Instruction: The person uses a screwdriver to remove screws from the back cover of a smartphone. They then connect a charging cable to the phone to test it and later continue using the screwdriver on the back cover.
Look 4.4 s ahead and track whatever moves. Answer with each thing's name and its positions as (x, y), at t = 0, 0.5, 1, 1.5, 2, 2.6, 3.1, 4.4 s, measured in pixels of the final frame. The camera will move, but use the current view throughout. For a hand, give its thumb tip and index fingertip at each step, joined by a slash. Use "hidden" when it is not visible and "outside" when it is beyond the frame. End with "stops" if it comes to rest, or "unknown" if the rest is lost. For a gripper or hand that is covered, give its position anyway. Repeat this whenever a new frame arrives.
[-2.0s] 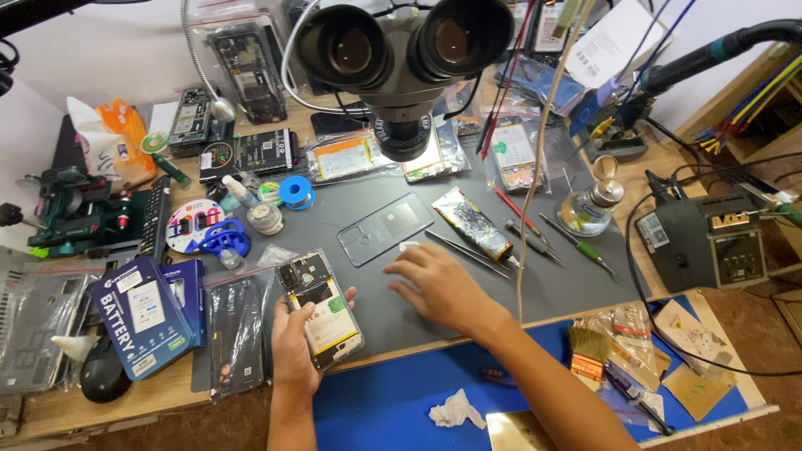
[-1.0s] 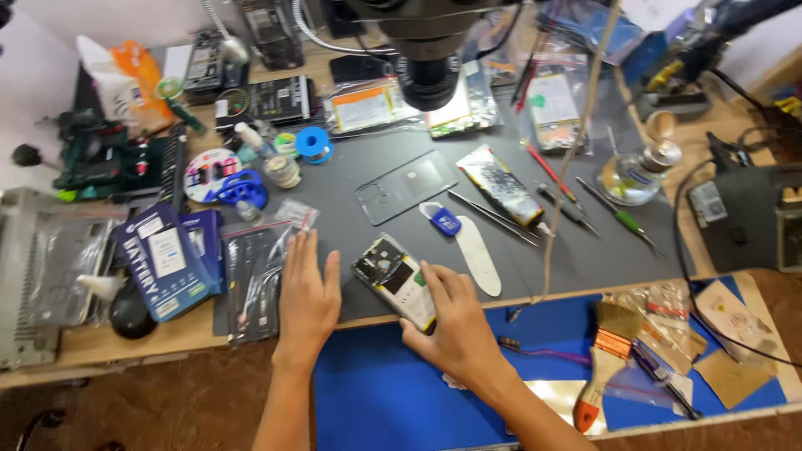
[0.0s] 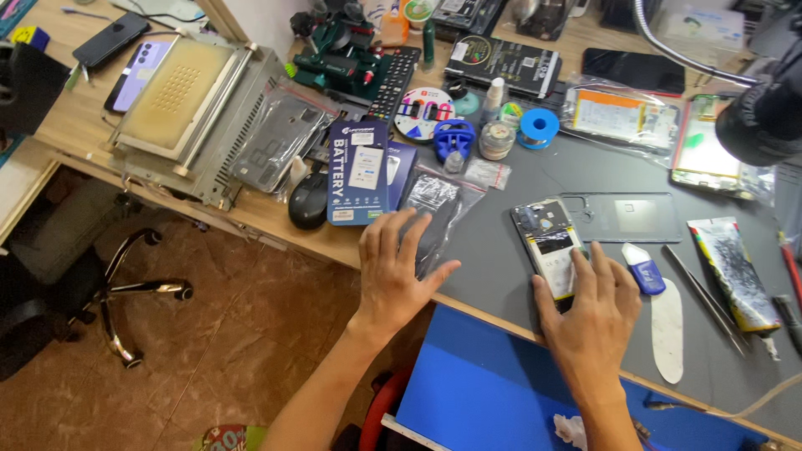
left hand: (458, 262)/(426, 219) (331, 261)/(330, 261) (334, 259)/(341, 252) (275, 341)/(275, 349) (286, 309)/(289, 301) (302, 311)/(280, 320) (276, 308)/(274, 306) (547, 223)/(557, 199)
right hand: (539, 279)/(577, 253) (417, 312)/(414, 298) (378, 337)/(372, 327) (370, 370)/(368, 333) (358, 403)/(357, 363) (347, 391)/(345, 355) (317, 330)/(304, 290) (588, 369)/(551, 332)

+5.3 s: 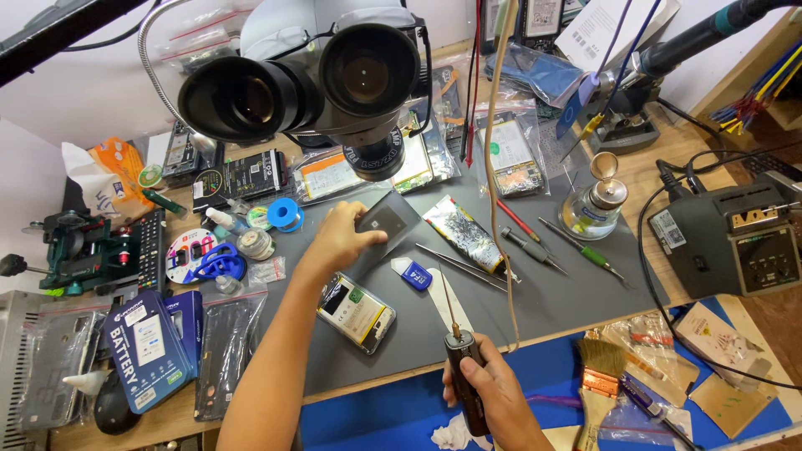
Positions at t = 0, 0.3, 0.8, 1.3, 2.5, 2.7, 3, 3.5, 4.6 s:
translucent dark phone back cover: (383, 225) (340, 217) (377, 341) (309, 290) (312, 298) stops
black electric screwdriver: (467, 376) (471, 374) (454, 321) (437, 329) (431, 351) (436, 344) (433, 346) (432, 346) (427, 352)
left hand: (384, 237)/(369, 230) (331, 206)/(330, 199) (346, 342)/(345, 287) (305, 319)/(306, 290) (308, 325)/(309, 302) (308, 328)/(307, 309) (307, 328)/(310, 306) (305, 326)/(306, 302) (304, 325)/(302, 298)
right hand: (463, 357)/(449, 350) (464, 361)/(449, 347) (428, 312)/(439, 294) (427, 323)/(422, 300) (416, 359)/(422, 324) (421, 353)/(428, 318) (419, 356)/(425, 322) (417, 356)/(422, 322) (414, 365)/(418, 328)

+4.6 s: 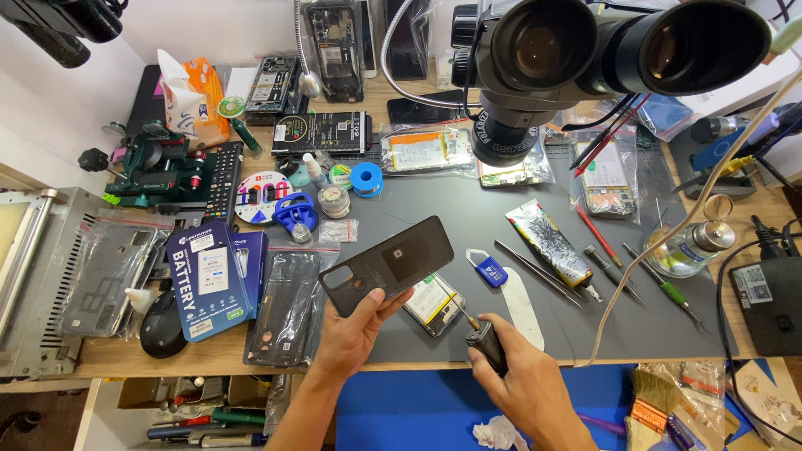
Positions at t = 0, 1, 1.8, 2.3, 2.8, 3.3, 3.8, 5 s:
translucent dark phone back cover: (386, 266) (363, 275) (369, 274) (367, 276) (366, 278) (366, 277) (368, 278) (363, 289)
black electric screwdriver: (489, 346) (502, 368) (499, 370) (493, 376) (495, 376) (493, 378) (487, 383) (490, 410)
left hand: (380, 291)/(382, 264) (375, 269)/(344, 218) (383, 267)/(360, 216) (380, 267)/(355, 220) (380, 268)/(356, 219) (378, 268)/(353, 221) (381, 272)/(362, 225) (334, 281)/(362, 238)
right hand: (475, 355)/(480, 320) (489, 384)/(493, 335) (487, 385)/(492, 339) (481, 392)/(485, 345) (485, 392)/(487, 344) (481, 395)/(484, 346) (475, 402)/(478, 353) (477, 429)/(474, 377)

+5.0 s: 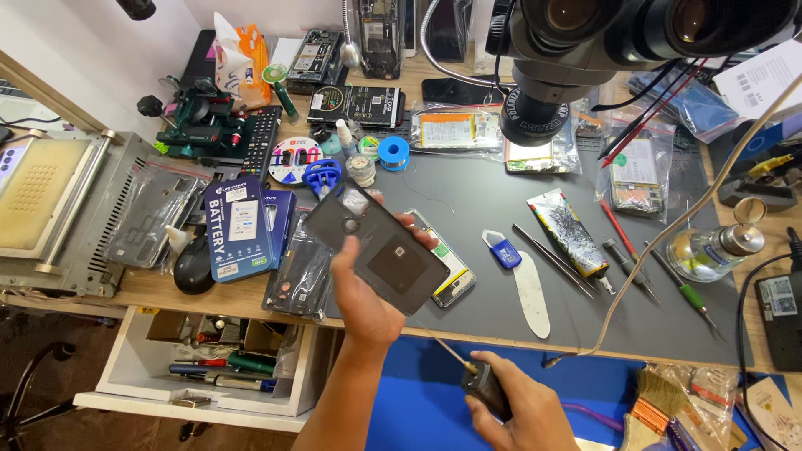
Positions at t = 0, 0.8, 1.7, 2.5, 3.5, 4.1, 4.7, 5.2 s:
translucent dark phone back cover: (377, 247) (410, 296) (416, 300) (412, 304) (417, 300) (416, 305) (414, 308) (412, 310)
black electric screwdriver: (486, 387) (523, 347) (526, 348) (537, 337) (531, 345) (540, 338) stops
left hand: (350, 235)/(381, 200) (413, 298)/(431, 276) (418, 300)/(437, 282) (415, 303)/(432, 288) (418, 299)/(435, 285) (418, 305)/(435, 282) (417, 306)/(434, 291) (414, 309)/(433, 289)
right hand: (472, 403)/(475, 355) (509, 361)/(518, 316) (512, 363)/(522, 319) (523, 351)/(536, 308) (517, 359)/(528, 316) (525, 351)/(540, 309) stops

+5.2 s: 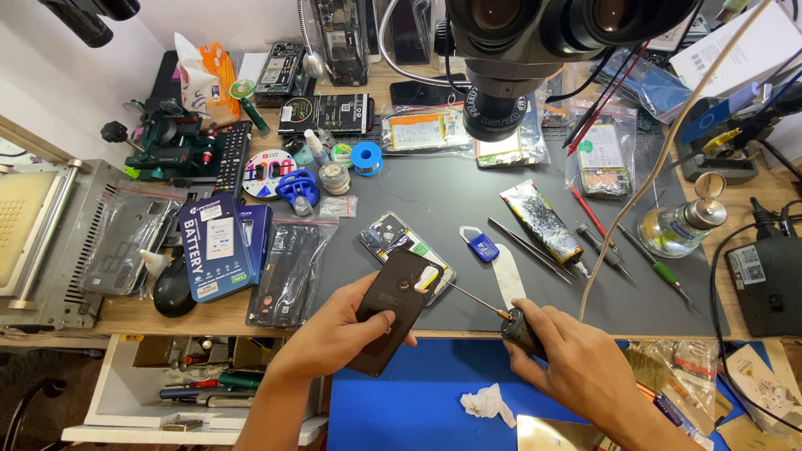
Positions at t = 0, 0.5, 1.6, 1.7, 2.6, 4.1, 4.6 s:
translucent dark phone back cover: (393, 312) (394, 314) (396, 310) (397, 310) (397, 313) (399, 299) (396, 288)
black electric screwdriver: (523, 331) (526, 329) (513, 341) (513, 342) (518, 341) (511, 344) (502, 356)
left hand: (395, 310)/(413, 289) (397, 313)/(413, 293) (397, 309)/(414, 287) (397, 308)/(414, 286) (401, 313)/(417, 291) (411, 289)/(424, 286) (409, 276)/(422, 270)
right hand: (509, 347)/(517, 302) (513, 344)/(520, 301) (501, 356)/(505, 314) (501, 356)/(505, 316) (506, 357)/(510, 314) (501, 362)/(501, 316) (487, 377)/(488, 329)

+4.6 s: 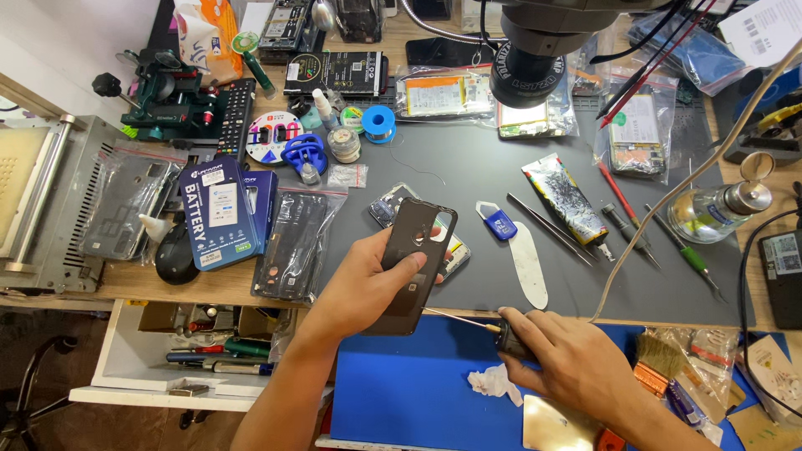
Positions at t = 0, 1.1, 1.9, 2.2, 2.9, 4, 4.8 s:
translucent dark phone back cover: (410, 266) (418, 275) (411, 269) (409, 264) (398, 249) (376, 234) (374, 238)
black electric screwdriver: (515, 338) (538, 316) (520, 337) (513, 347) (513, 347) (509, 337) (513, 339)
left hand: (424, 253)/(438, 247) (429, 266)/(446, 255) (426, 257)/(439, 247) (425, 252)/(437, 244) (410, 231)/(420, 208) (371, 213)/(364, 187) (368, 219)/(360, 190)
right hand: (499, 358)/(503, 311) (523, 329)/(531, 286) (505, 353)/(509, 309) (500, 368)/(500, 318) (498, 367)/(498, 317) (497, 353)/(501, 308) (500, 353)/(504, 308)

